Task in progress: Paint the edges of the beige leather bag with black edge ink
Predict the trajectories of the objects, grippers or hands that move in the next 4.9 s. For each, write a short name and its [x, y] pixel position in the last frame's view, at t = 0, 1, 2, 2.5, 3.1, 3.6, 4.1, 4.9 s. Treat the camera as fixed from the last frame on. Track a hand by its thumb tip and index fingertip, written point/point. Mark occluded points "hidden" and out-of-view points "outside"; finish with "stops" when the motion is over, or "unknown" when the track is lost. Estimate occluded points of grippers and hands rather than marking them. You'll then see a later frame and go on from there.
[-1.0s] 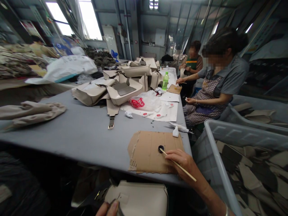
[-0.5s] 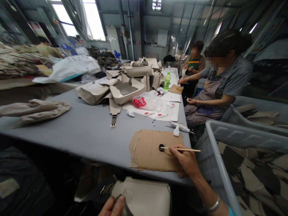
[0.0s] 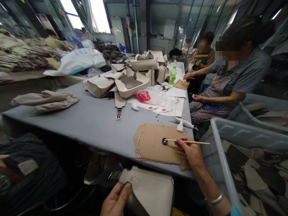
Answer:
beige leather bag: [148, 192] [152, 213] [134, 198] [131, 215] outside outside outside outside
thin wooden stick: [188, 142] [156, 171] [157, 174] [156, 183] [155, 196] [152, 201] [145, 201] [146, 203]
left hand: [131, 184]/[132, 179] [129, 202]/[134, 188] [126, 203]/[134, 197] [120, 210]/[125, 211] [118, 213]/[124, 205] [118, 213]/[122, 204] [118, 214]/outside outside/[104, 201]
right hand: [179, 139]/[178, 141] [146, 180]/[147, 180] [144, 181]/[147, 186] unknown

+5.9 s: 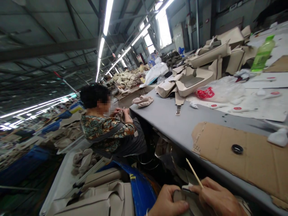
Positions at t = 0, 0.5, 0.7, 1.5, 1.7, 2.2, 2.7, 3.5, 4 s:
beige leather bag: [191, 203] [189, 198] [193, 199] [189, 189] [189, 190] [191, 192] [193, 193] [196, 198] [199, 196]
thin wooden stick: [201, 185] [195, 183] [207, 180] [222, 201] [230, 208] [238, 213] [239, 214] [241, 214] [245, 215]
left hand: [191, 209]/[186, 204] [181, 190]/[180, 193] [179, 188]/[179, 189] [177, 187]/[177, 178] [175, 193]/[177, 182] [168, 183]/[177, 195] [170, 181]/[176, 202] [178, 199]/[181, 207] [182, 196]/[181, 206]
right hand: [200, 206]/[196, 201] [187, 180]/[188, 187] [197, 175]/[190, 168] [207, 202]/[208, 196] [216, 205]/[214, 200] [221, 211]/[220, 206] [222, 212]/[220, 207] [225, 213]/[220, 206] [229, 214]/[224, 206]

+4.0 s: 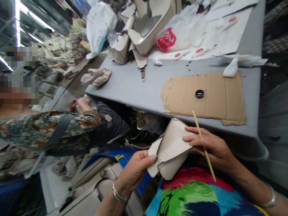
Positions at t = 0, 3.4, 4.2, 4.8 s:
thin wooden stick: [204, 146] [239, 84] [196, 147] [192, 146]
right hand: [194, 150]/[190, 148] [221, 84]/[220, 87] [177, 150]/[179, 151] [173, 150]/[176, 151]

